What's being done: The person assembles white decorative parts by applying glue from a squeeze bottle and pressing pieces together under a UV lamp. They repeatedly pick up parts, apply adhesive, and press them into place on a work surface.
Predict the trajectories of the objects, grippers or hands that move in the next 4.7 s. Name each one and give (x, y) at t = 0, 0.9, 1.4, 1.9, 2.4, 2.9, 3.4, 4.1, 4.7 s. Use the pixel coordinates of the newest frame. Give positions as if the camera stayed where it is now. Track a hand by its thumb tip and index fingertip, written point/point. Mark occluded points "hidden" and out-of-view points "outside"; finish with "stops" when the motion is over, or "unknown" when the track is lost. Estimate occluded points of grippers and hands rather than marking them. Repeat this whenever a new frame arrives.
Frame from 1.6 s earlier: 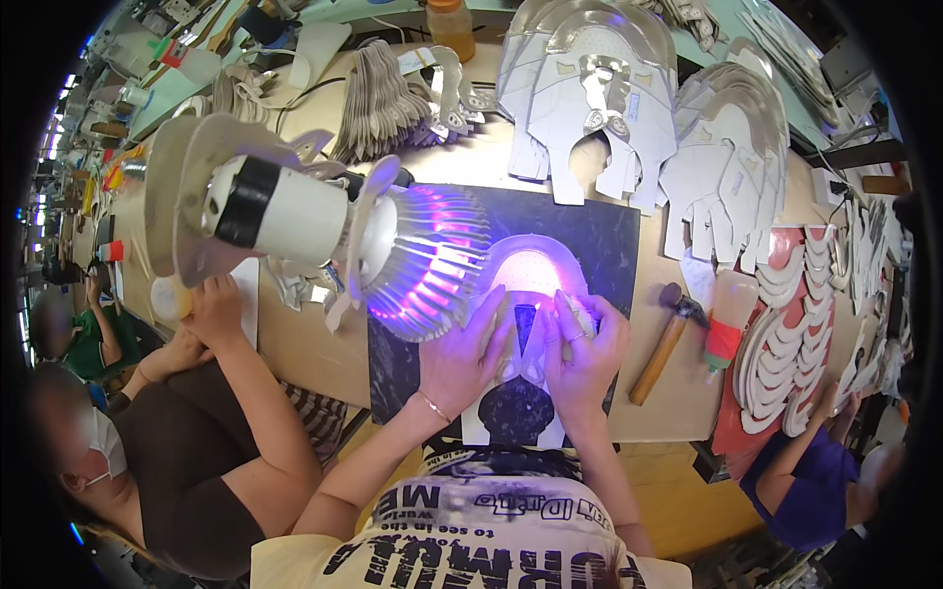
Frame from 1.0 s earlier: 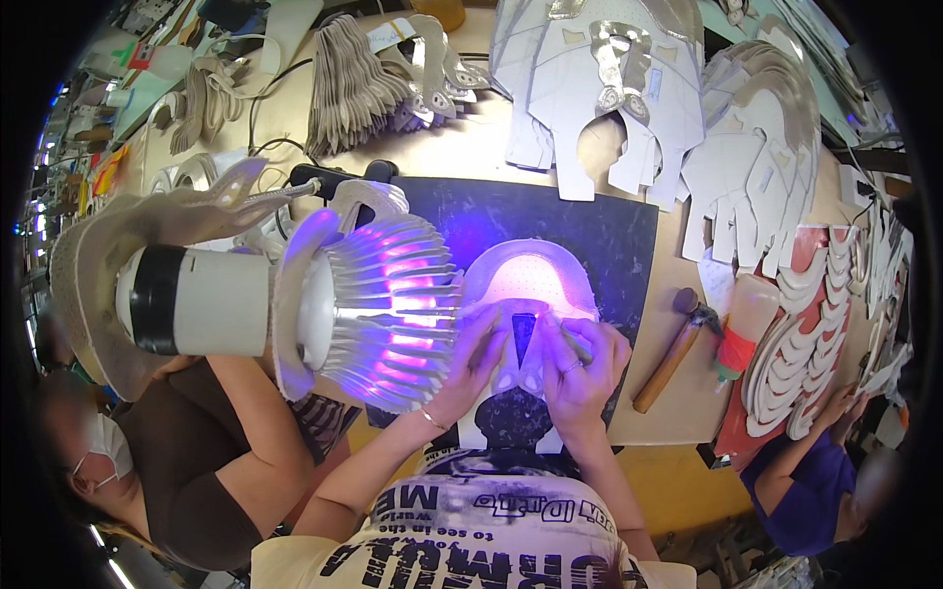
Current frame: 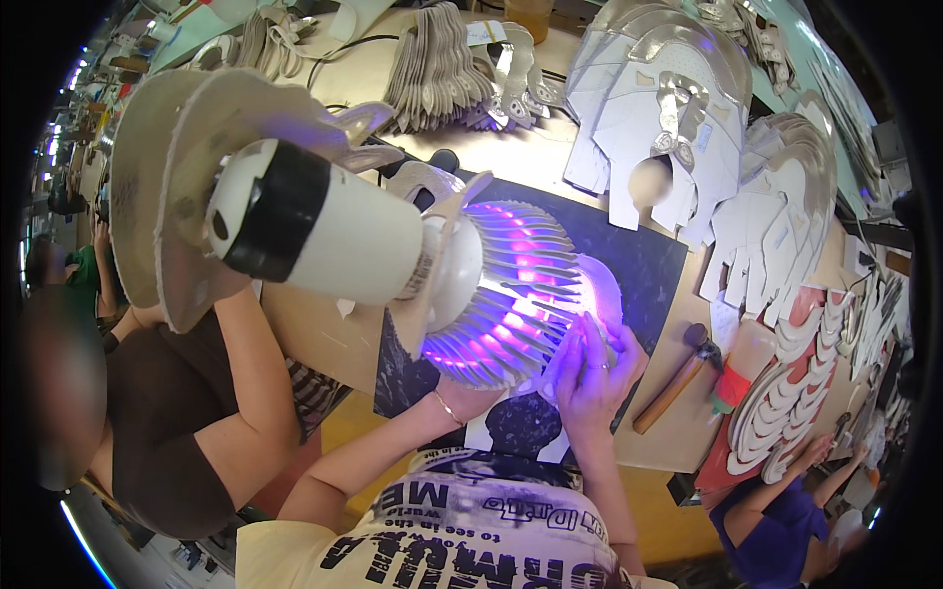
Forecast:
white shoe upper with metallic trim: (567, 327) (545, 328) (545, 327) (544, 327) (554, 325) (526, 343) (532, 328) (537, 322) (529, 319)
left hand: (514, 348)/(522, 321) (517, 342)/(532, 312) (512, 343)/(529, 314) (515, 344)/(529, 316) (509, 347)/(529, 320) (511, 329)/(507, 301) (521, 287)/(510, 273) (520, 283)/(509, 266) (498, 309)/(486, 285)
right hand: (574, 342)/(585, 314) (561, 351)/(572, 324) (559, 350)/(567, 323) (558, 356)/(566, 327) (562, 349)/(573, 321) (543, 339)/(562, 330) (517, 347)/(546, 312) (511, 359)/(536, 309) (527, 364)/(557, 312)

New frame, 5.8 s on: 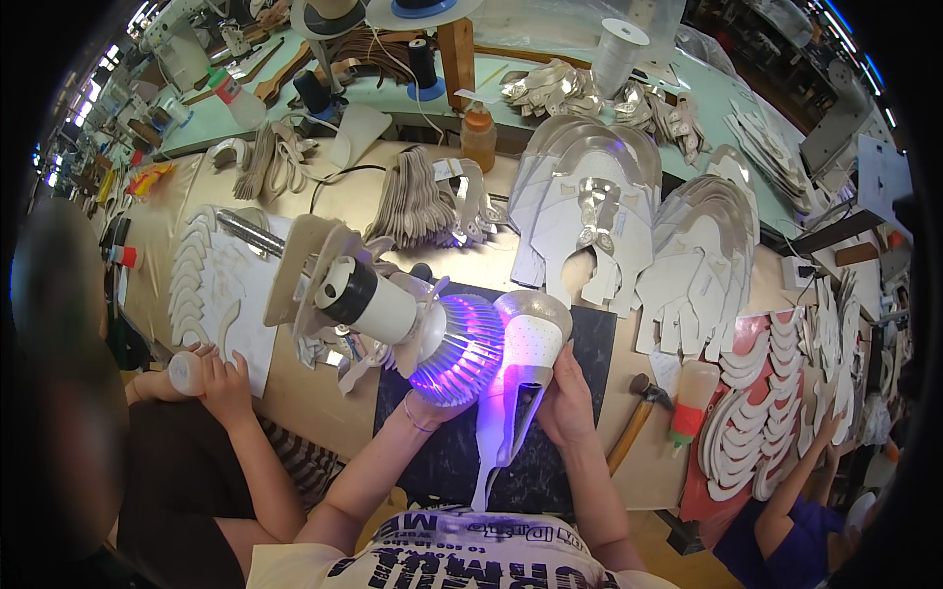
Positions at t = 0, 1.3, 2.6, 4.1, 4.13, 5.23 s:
white shoe upper with metallic trim: (523, 368) (526, 368) (550, 334) (587, 209) stops
white shoe upper with grey toe cap: (695, 265) (695, 265) (695, 265) (695, 265) (695, 265) (549, 377)
glue squeeze bottle with red band: (691, 401) (691, 401) (691, 401) (691, 401) (695, 393) (628, 375)
left hand: (475, 347)/(479, 330) (493, 353)/(497, 329) (495, 334)/(486, 315) (462, 401)/(452, 372) (468, 405)/(456, 373) (497, 401)/(491, 372)
right hand: (567, 343)/(533, 323) (570, 340)/(529, 327) (587, 324)/(606, 307) (659, 393)/(705, 363) (674, 395)/(722, 371) (595, 367)/(638, 347)

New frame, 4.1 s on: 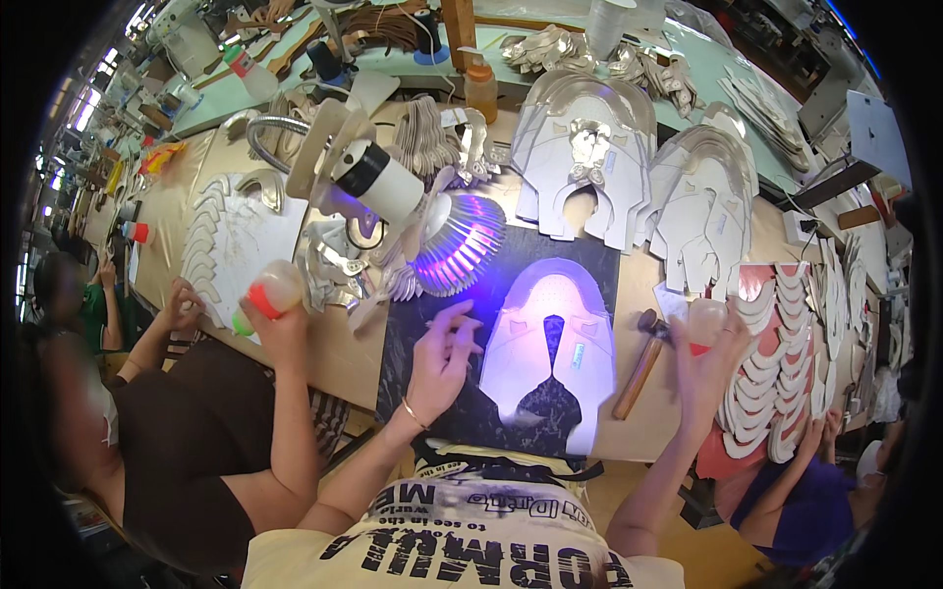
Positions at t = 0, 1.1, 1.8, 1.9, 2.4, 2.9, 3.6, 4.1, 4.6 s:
glue squeeze bottle with red band: (704, 327) (633, 297) (609, 277) (603, 281) (600, 316) (594, 347) (620, 272) (605, 286) (595, 298)
left hand: (476, 334)/(464, 303) (505, 332)/(499, 305) (507, 335)/(507, 293) stops
right hand: (683, 326)/(730, 302) (601, 285)/(642, 267) (583, 268)/(608, 257) (579, 274)/(603, 261) (566, 313)/(600, 293) (551, 350)/(599, 318) (591, 263)/(619, 253) (569, 279)/(594, 265) (560, 301)/(587, 279)

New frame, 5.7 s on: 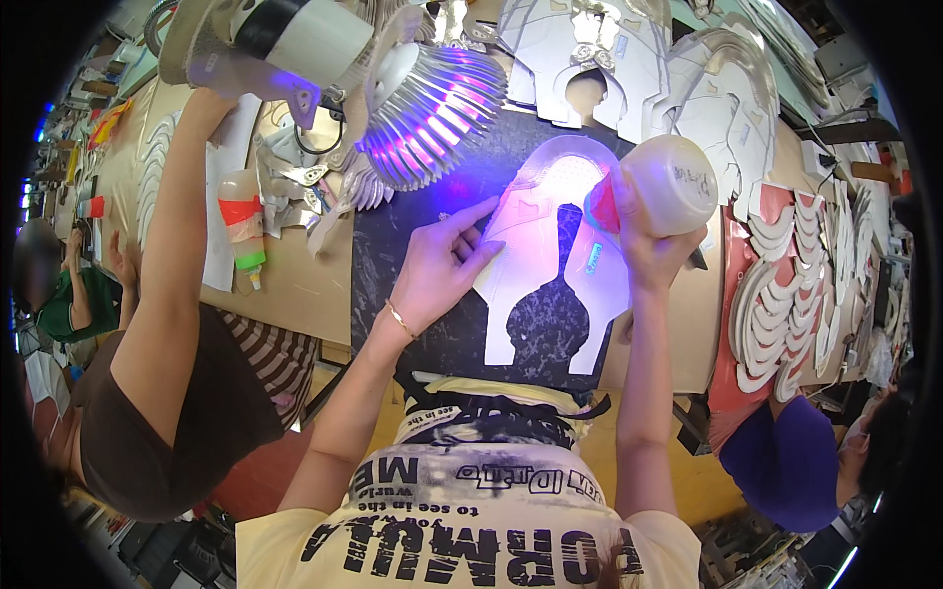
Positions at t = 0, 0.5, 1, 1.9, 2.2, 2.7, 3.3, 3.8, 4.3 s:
white shoe upper with grey toe cap: hidden (565, 233) (565, 232) (564, 230) (564, 230) (565, 228) (558, 234) (553, 238) (538, 222)
glue squeeze bottle with red band: (656, 188) (641, 244) (636, 260) (648, 261) (661, 234) (671, 222) (659, 186) (645, 174) (700, 308)
right hand: (612, 179)/(642, 169) (592, 236)/(633, 211) (578, 254)/(624, 226) (605, 251)/(649, 226) (621, 220)/(664, 204) (642, 200)/(680, 193) (616, 170)/(652, 165) (635, 155)/(631, 151) (686, 280)/(717, 282)

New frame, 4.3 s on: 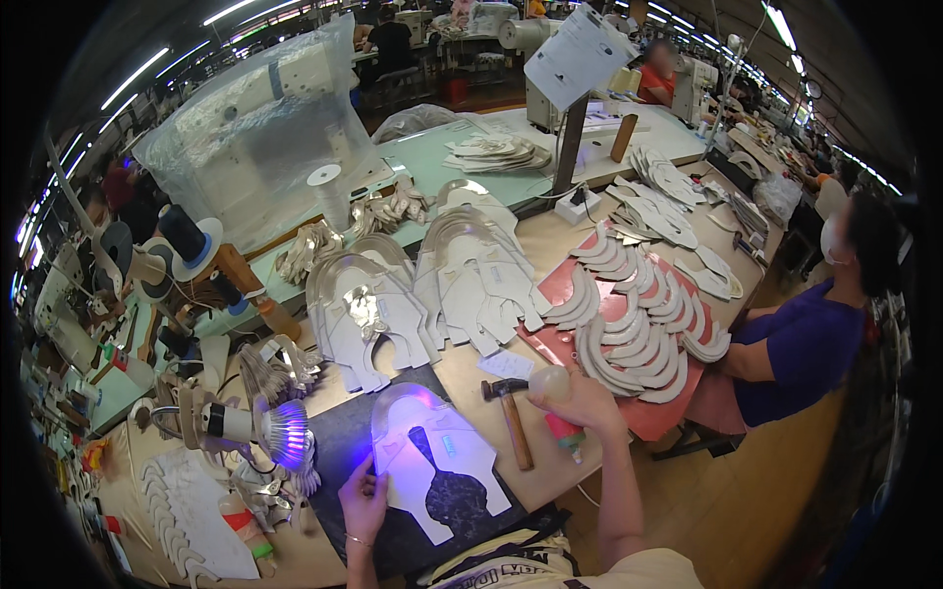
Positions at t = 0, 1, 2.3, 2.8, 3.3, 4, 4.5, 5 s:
white shoe upper with metallic trim: (368, 309) (368, 309) (387, 298) (374, 299) stops
glue squeeze bottle with red band: (557, 405) hidden (573, 390) (573, 390) (573, 390) (573, 390) (565, 379) (559, 357)
left hand: (386, 476)/(372, 453) (392, 477)/(377, 455) (392, 477)/(384, 463) (394, 477)/(385, 463) (395, 479)/(382, 460) (284, 463)/(271, 453) (298, 464)/(279, 449) (290, 453)/(279, 447)
right hand: (528, 402)/(569, 373) (454, 366)/(460, 336) (379, 247)/(399, 227) (520, 485)/(487, 490) (577, 378)/(562, 408) (464, 401)/(470, 388) (521, 362)/(550, 319) (529, 374)/(550, 342)

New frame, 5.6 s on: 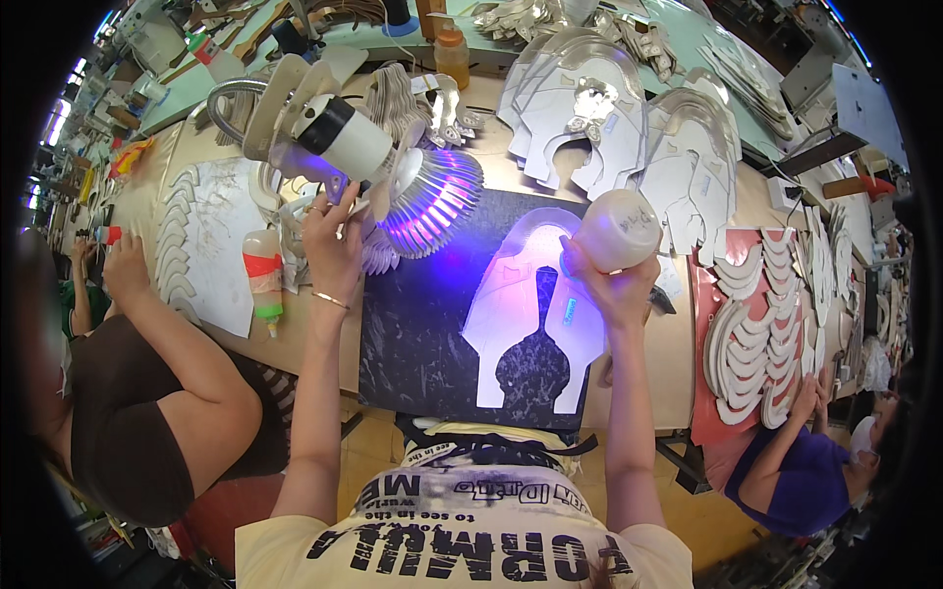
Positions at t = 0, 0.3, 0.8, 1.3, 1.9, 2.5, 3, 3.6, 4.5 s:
white shoe upper with grey toe cap: (542, 290) (542, 290) (542, 290) (542, 290) (542, 293) (543, 294) (543, 295) (546, 297) (500, 302)
glue squeeze bottle with red band: (614, 236) (644, 258) (692, 328) stops
U-shaped metallic eyelet trim: (342, 228) (349, 244) (575, 414) (542, 332) (541, 278) (543, 277) (543, 278) (544, 276) (516, 303)
left hand: (355, 212)/(353, 183) (336, 228)/(337, 221) (547, 400)/(553, 391) (527, 328)/(524, 329) (535, 274)/(522, 282) (534, 274)/(520, 282) (536, 276)/(520, 281) (536, 289)/(520, 274) (502, 323)/(509, 297)
right hand: (564, 250)/(610, 218) (631, 248)/(645, 236) (638, 348)/(667, 306) (565, 333)/(563, 325) (561, 274)/(572, 278) (557, 275)/(571, 278) (560, 282)/(567, 273) (591, 274)/(591, 256) (547, 328)/(528, 290)

